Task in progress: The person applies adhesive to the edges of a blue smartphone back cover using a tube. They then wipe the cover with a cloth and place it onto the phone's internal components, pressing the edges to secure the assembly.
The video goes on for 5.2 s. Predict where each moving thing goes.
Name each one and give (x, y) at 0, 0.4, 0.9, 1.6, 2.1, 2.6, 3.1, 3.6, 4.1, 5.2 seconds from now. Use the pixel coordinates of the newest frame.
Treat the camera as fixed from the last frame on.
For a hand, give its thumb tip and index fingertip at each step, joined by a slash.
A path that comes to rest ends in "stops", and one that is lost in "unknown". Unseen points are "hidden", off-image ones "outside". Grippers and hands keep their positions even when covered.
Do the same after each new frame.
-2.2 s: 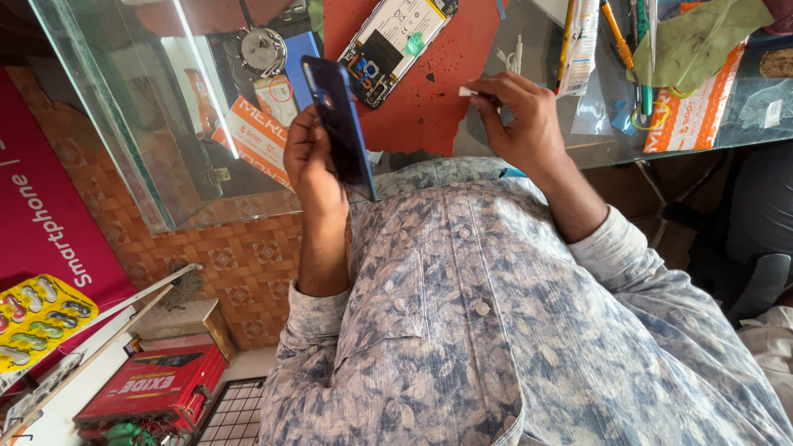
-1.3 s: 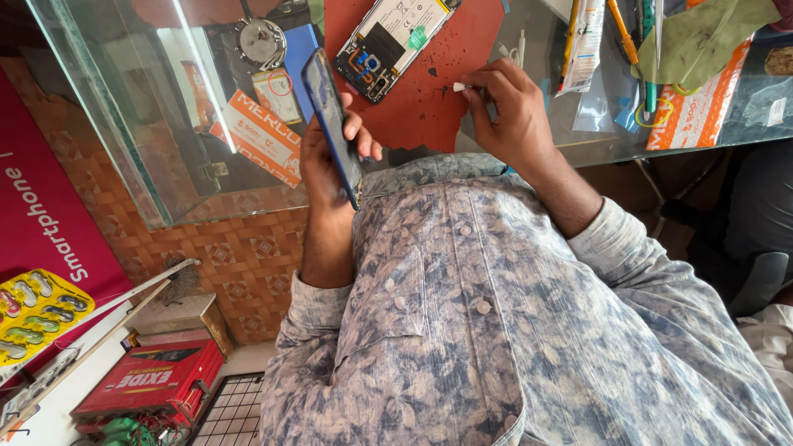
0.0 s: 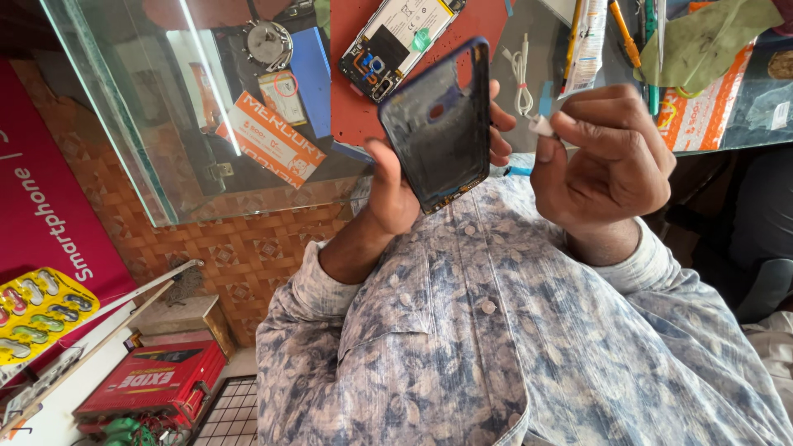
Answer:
blue phone back cover: (440, 126) (448, 131) (430, 121) (437, 118) (354, 105) (373, 119) (396, 124) (415, 122) (413, 110) (413, 110)
small white wipe: (541, 126) (507, 130) (478, 130) (475, 116) (482, 84) (461, 93) hidden hidden hidden (503, 170)
yellow T-7000 adhesive tube: (585, 43) (585, 43) (585, 43) (585, 43) (585, 43) (585, 43) (589, 39) (602, 45) (459, 129) (459, 171)
left hand: (356, 144)/(483, 93) (387, 175)/(475, 103) (373, 168)/(453, 83) (385, 164)/(452, 82) (305, 141)/(353, 60) (327, 130)/(373, 71) (355, 110)/(403, 106) (390, 115)/(378, 98) (457, 128)/(453, 106) (465, 172)/(457, 135)
right hand: (548, 125)/(560, 123) (509, 127)/(529, 134) (484, 132)/(496, 137) (481, 116)/(490, 127) (495, 89)/(493, 82) (472, 91)/(463, 84) (610, 36)/(600, 24) (602, 44)/(626, 14) (470, 164)/(484, 116) (504, 174)/(508, 170)

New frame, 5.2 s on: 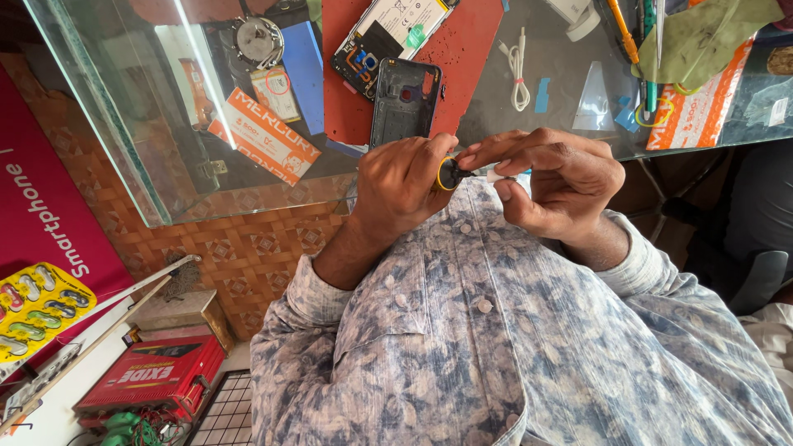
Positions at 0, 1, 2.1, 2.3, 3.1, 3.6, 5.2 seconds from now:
blue phone back cover: (403, 111) (403, 111) (403, 111) (403, 111) (403, 111) (403, 111) (324, 117)
yellow T-7000 adhesive tube: (449, 173) (449, 176) (451, 178) (451, 177) (454, 164) (466, 160) (555, 3)
left hand: (458, 171)/(449, 134) (459, 169)/(450, 136) (465, 171)/(453, 136) (464, 167)/(453, 134) (455, 165)/(457, 131) (470, 161)/(473, 137) (310, 128)/(310, 125)
right hand: (496, 174)/(500, 171) (497, 171)/(500, 167) (500, 173)/(502, 172) (499, 172)/(502, 172) (465, 172)/(480, 158) (485, 162)/(515, 169) (526, 77)/(520, 65)

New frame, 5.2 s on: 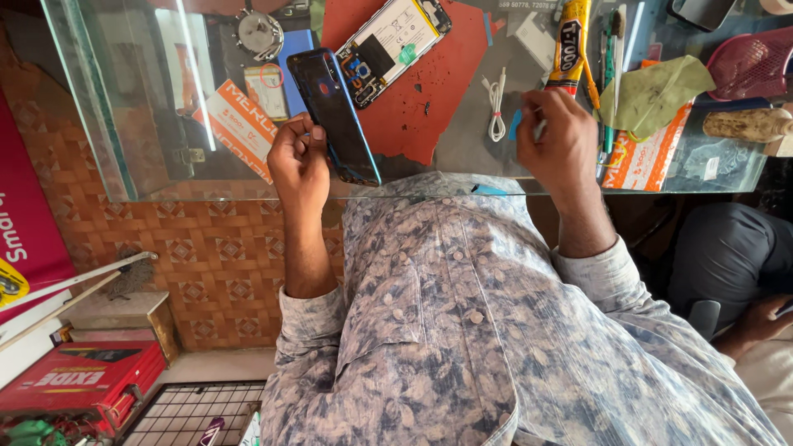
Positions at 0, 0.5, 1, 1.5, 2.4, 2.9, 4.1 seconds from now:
blue phone back cover: (335, 118) (334, 96) (336, 97) (339, 103) (336, 101) (337, 99) (349, 100)
yellow T-7000 adhesive tube: (569, 47) (586, 30) stops
left hand: (318, 127)/(318, 124) (326, 102)/(326, 98) (325, 98)/(323, 95) (326, 102)/(326, 101) (322, 104)/(321, 102) (323, 101)/(322, 100) (334, 101)/(332, 105)
right hand: (533, 108)/(529, 97) (673, 69)/(672, 61) unknown

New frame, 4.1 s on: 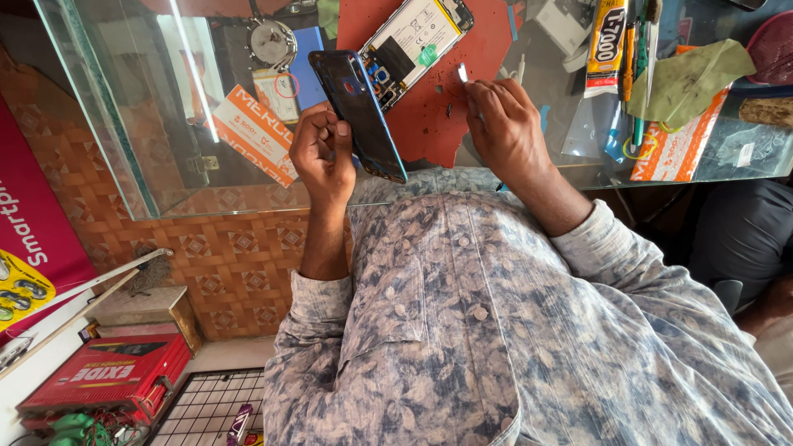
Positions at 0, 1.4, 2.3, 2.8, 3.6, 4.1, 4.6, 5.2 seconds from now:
blue phone back cover: (358, 116) (363, 114) (360, 109) (363, 107) (363, 109) (343, 122) (288, 153) (278, 134)
blue film strip: (465, 77) (450, 106) (505, 110) (470, 117) (541, 87) (606, 60) stops
opened phone with exposed battery: (413, 47) (413, 47) (413, 47) (413, 47) (413, 47) (413, 47) (419, 68) (498, 61)
left hand: (343, 121)/(340, 123) (347, 119)/(344, 123) (343, 117)/(341, 120) (344, 116)/(343, 119) (344, 119)/(343, 122) (329, 123)/(328, 119) (264, 162)/(261, 163) (326, 129)/(295, 120)
right hand: (471, 105)/(470, 87) (476, 118)/(452, 104) (497, 102)/(496, 79) (463, 126)/(451, 104) (666, 18)/(668, 20) (463, 80)/(476, 5) (444, 90)/(412, 10) (507, 103)/(531, 20)

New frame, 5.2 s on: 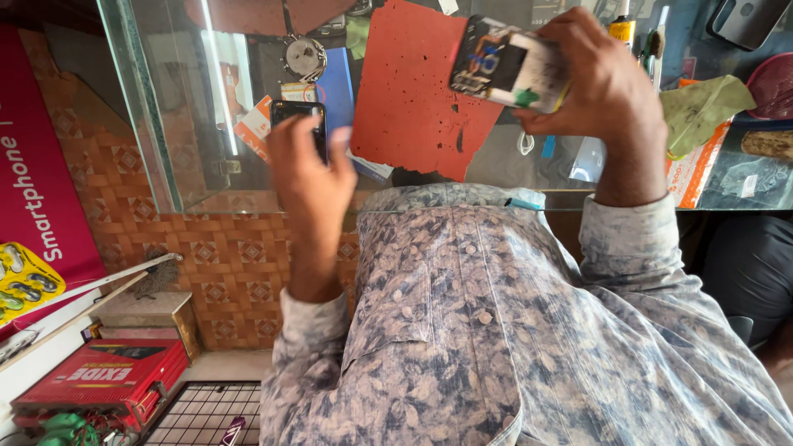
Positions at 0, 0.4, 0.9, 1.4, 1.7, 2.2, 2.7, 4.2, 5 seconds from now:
blue phone back cover: (297, 130) (304, 148) stops
opened phone with exposed battery: (511, 68) (574, 65) (691, 66) (513, 100) (468, 130) (623, 63) (593, 63) (458, 110) (461, 112)
red work mat: (424, 92) (440, 84) (472, 71) (463, 109) (475, 85) stops
left hand: (342, 130)/(314, 119) (402, 93)/(361, 83) (463, 153)/(471, 126) (428, 141)/(388, 115) (389, 129)/(390, 108) (368, 114)/(368, 84) (467, 146)/(486, 143) (456, 102)/(427, 71) (465, 104)/(433, 68)
right hand: (518, 113)/(543, 35) (570, 112)/(614, 30) (661, 122)/(739, 52) (519, 144)/(537, 68) (479, 169)/(482, 95) (613, 111)/(670, 34) (586, 112)/(644, 40) (487, 117)/(484, 118) (490, 117)/(488, 116)

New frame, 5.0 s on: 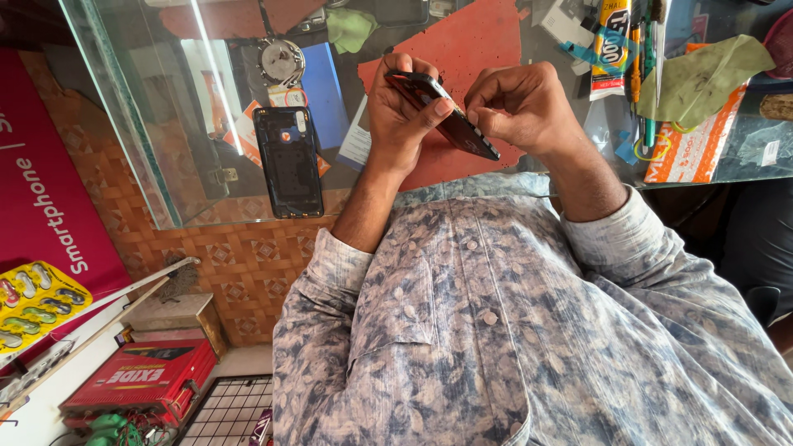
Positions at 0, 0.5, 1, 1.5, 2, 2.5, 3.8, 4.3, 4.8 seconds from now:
blue phone back cover: (289, 162) (289, 162) (289, 162) (289, 162) (289, 162) (289, 162) (289, 162) (289, 162) (284, 144)
left hand: (448, 104)/(414, 70) (449, 103)/(415, 70) (449, 101)/(416, 68) (449, 100)/(418, 66) (449, 94)/(418, 61) (440, 99)/(409, 68) (450, 164)/(440, 123) (441, 150)/(422, 118) (310, 144)/(296, 140)
right hand: (477, 115)/(474, 115) (474, 113)/(470, 111) (471, 109)/(469, 110) (474, 109)/(470, 109) (472, 104)/(469, 103) (466, 135)/(476, 90) unknown

